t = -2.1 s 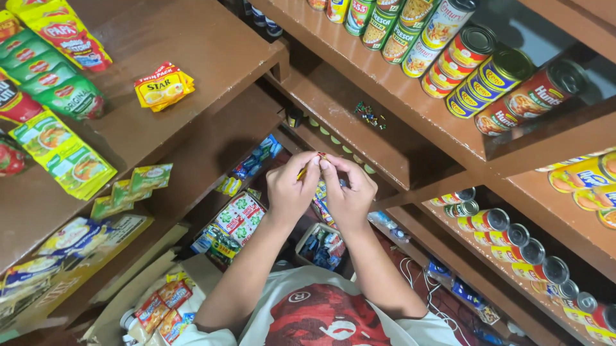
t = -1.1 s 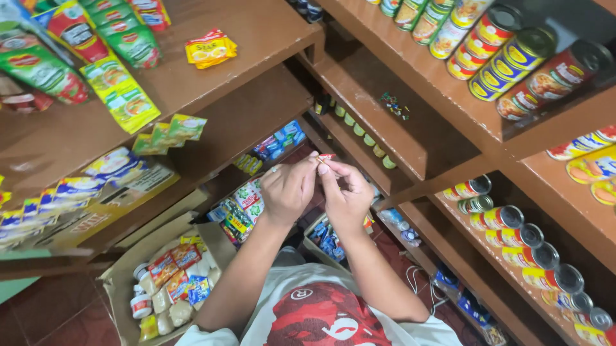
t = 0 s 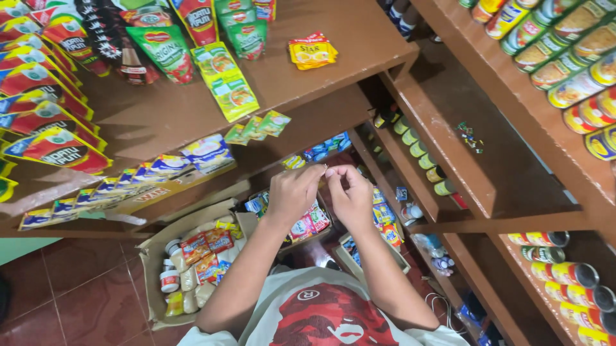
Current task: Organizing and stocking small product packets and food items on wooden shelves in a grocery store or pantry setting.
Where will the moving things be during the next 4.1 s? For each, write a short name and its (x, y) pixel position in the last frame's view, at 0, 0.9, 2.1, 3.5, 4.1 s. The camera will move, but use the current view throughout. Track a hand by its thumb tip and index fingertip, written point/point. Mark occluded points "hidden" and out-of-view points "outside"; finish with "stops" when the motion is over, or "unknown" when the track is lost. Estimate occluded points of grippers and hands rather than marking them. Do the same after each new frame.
yellow Star margarine sachet: (325, 169) (293, 126) (279, 124) stops
left hand: (320, 172)/(321, 167) (281, 85)/(287, 79) (287, 104)/(293, 89) stops
right hand: (332, 169)/(330, 168) (307, 112)/(304, 118) (293, 103)/(290, 108) (294, 98)/(292, 104) (293, 101)/(290, 109)

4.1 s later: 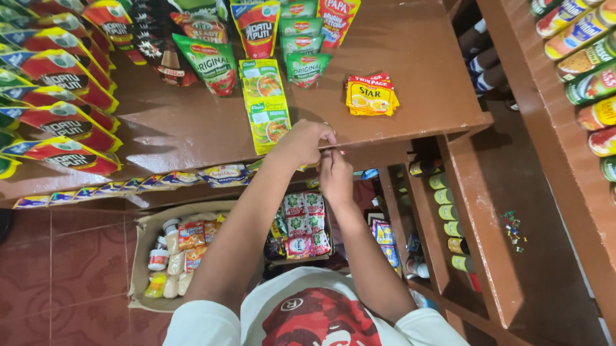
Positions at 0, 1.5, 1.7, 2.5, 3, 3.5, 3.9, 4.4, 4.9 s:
yellow Star margarine sachet: (310, 161) (318, 162) (322, 163) stops
yellow Star margarine sachet: (371, 95) (371, 95) (371, 95) (373, 100) (390, 148) (367, 230) (332, 251) (374, 278) (486, 301)
left hand: (318, 154)/(331, 141) (320, 157)/(334, 145) (328, 154)/(336, 146) (355, 107)/(347, 105) (371, 152)/(370, 148) (340, 212)/(341, 203) (309, 232)/(308, 224) (376, 259)/(379, 249) (485, 289)/(484, 284)
right hand: (326, 153)/(320, 158) (354, 159)/(341, 173) (343, 177)/(347, 162) (373, 115)/(396, 93) (406, 120)/(407, 97) (375, 195)/(365, 198) (339, 223)/(342, 224) (381, 255)/(380, 256) (482, 297)/(475, 293)

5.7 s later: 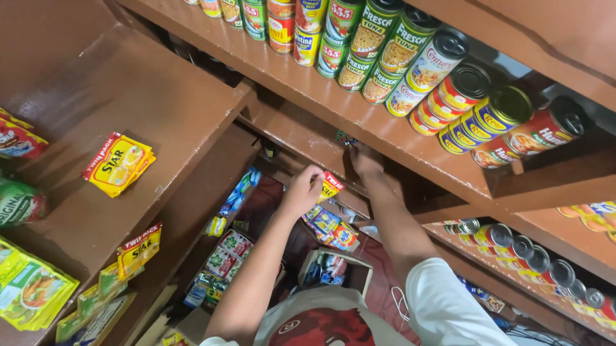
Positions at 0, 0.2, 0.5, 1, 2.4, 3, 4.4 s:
yellow Star margarine sachet: (329, 186) (329, 181) (327, 179) (316, 182) (103, 324) outside (132, 303)
left hand: (322, 177)/(320, 176) (322, 172)/(320, 169) (318, 171)/(316, 168) (308, 173)/(306, 172) (120, 298)/(117, 294) outside (111, 312)/(101, 303)
right hand: (352, 147)/(354, 143) (354, 141)/(359, 133) (354, 137)/(359, 132) (342, 154)/(351, 144) (154, 278)/(160, 276) (112, 325)/(121, 324) (154, 268)/(154, 272)

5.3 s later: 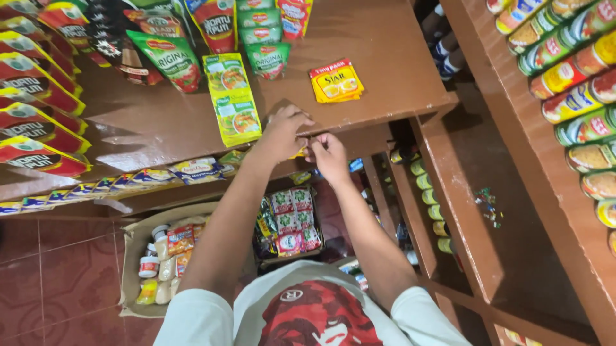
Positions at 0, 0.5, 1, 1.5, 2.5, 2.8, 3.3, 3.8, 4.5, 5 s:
yellow Star margarine sachet: (300, 152) (301, 151) (305, 144) (306, 140) (304, 141) (300, 148) (306, 144) (305, 150) (315, 147) (315, 147)
left hand: (304, 145)/(311, 125) (303, 141)/(310, 123) (303, 141)/(310, 123) (299, 142)/(310, 124) (301, 144)/(309, 125) (299, 137)/(310, 125) (305, 148)/(312, 125) (311, 138)/(313, 116) (327, 91)/(312, 93) (327, 98)/(318, 93)
right hand: (313, 140)/(312, 143) (314, 138)/(312, 142) (313, 138)/(310, 141) (313, 137)/(309, 139) (311, 141)/(317, 141) (313, 142)/(317, 129) (315, 142)/(318, 130) (317, 152)/(319, 128) (347, 90)/(363, 83) (345, 93)/(362, 82)

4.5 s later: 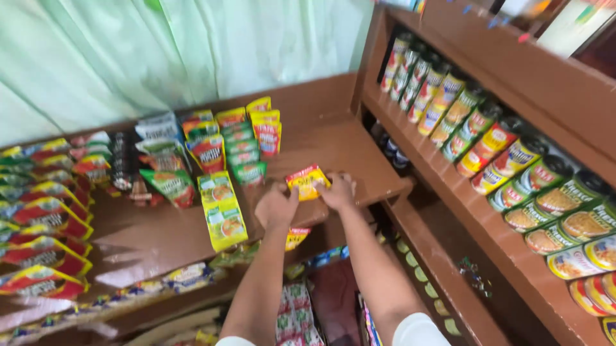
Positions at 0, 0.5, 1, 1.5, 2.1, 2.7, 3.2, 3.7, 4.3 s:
yellow Star margarine sachet: (307, 183) (306, 183) (306, 183) (317, 187) (363, 238) (396, 287) (424, 312) (442, 309) (462, 300)
left hand: (296, 190)/(284, 193) (297, 196)/(290, 192) (299, 196)/(290, 190) (293, 190)/(289, 186) (341, 227)/(339, 228) (400, 273)/(399, 270) (432, 296)/(431, 294) (453, 300)/(457, 297) (456, 282)/(455, 280)
right hand: (315, 186)/(329, 179) (313, 189)/(326, 179) (314, 191)/(324, 177) (324, 189)/(327, 179) (367, 243)/(365, 230) (399, 274)/(392, 275) (434, 297)/(423, 307) (445, 309)/(437, 310) (476, 279)/(483, 279)

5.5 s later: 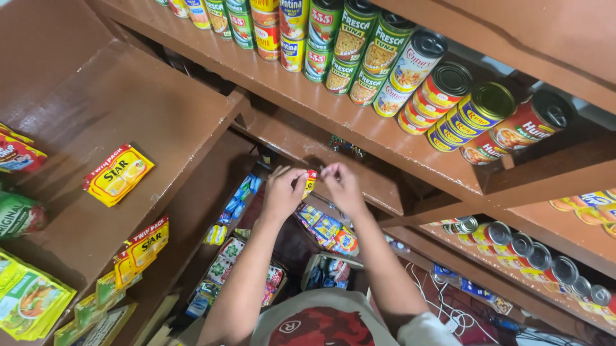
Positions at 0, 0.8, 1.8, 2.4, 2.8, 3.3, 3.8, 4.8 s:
yellow Star margarine sachet: (308, 183) (312, 183) (253, 221) (199, 256) (190, 260) (172, 257) (139, 265) (135, 263)
left hand: (305, 174)/(304, 172) (304, 187)/(305, 183) (247, 225)/(245, 225) (187, 274)/(185, 268) (181, 275)/(178, 272) (114, 259)/(106, 257) (143, 256)/(114, 222) (135, 248)/(113, 225)
right hand: (326, 172)/(326, 175) (314, 190)/(315, 187) (261, 218)/(260, 221) (213, 246)/(208, 249) (202, 249)/(202, 252) (174, 240)/(176, 243) (146, 230)/(149, 234) (145, 227)/(147, 232)

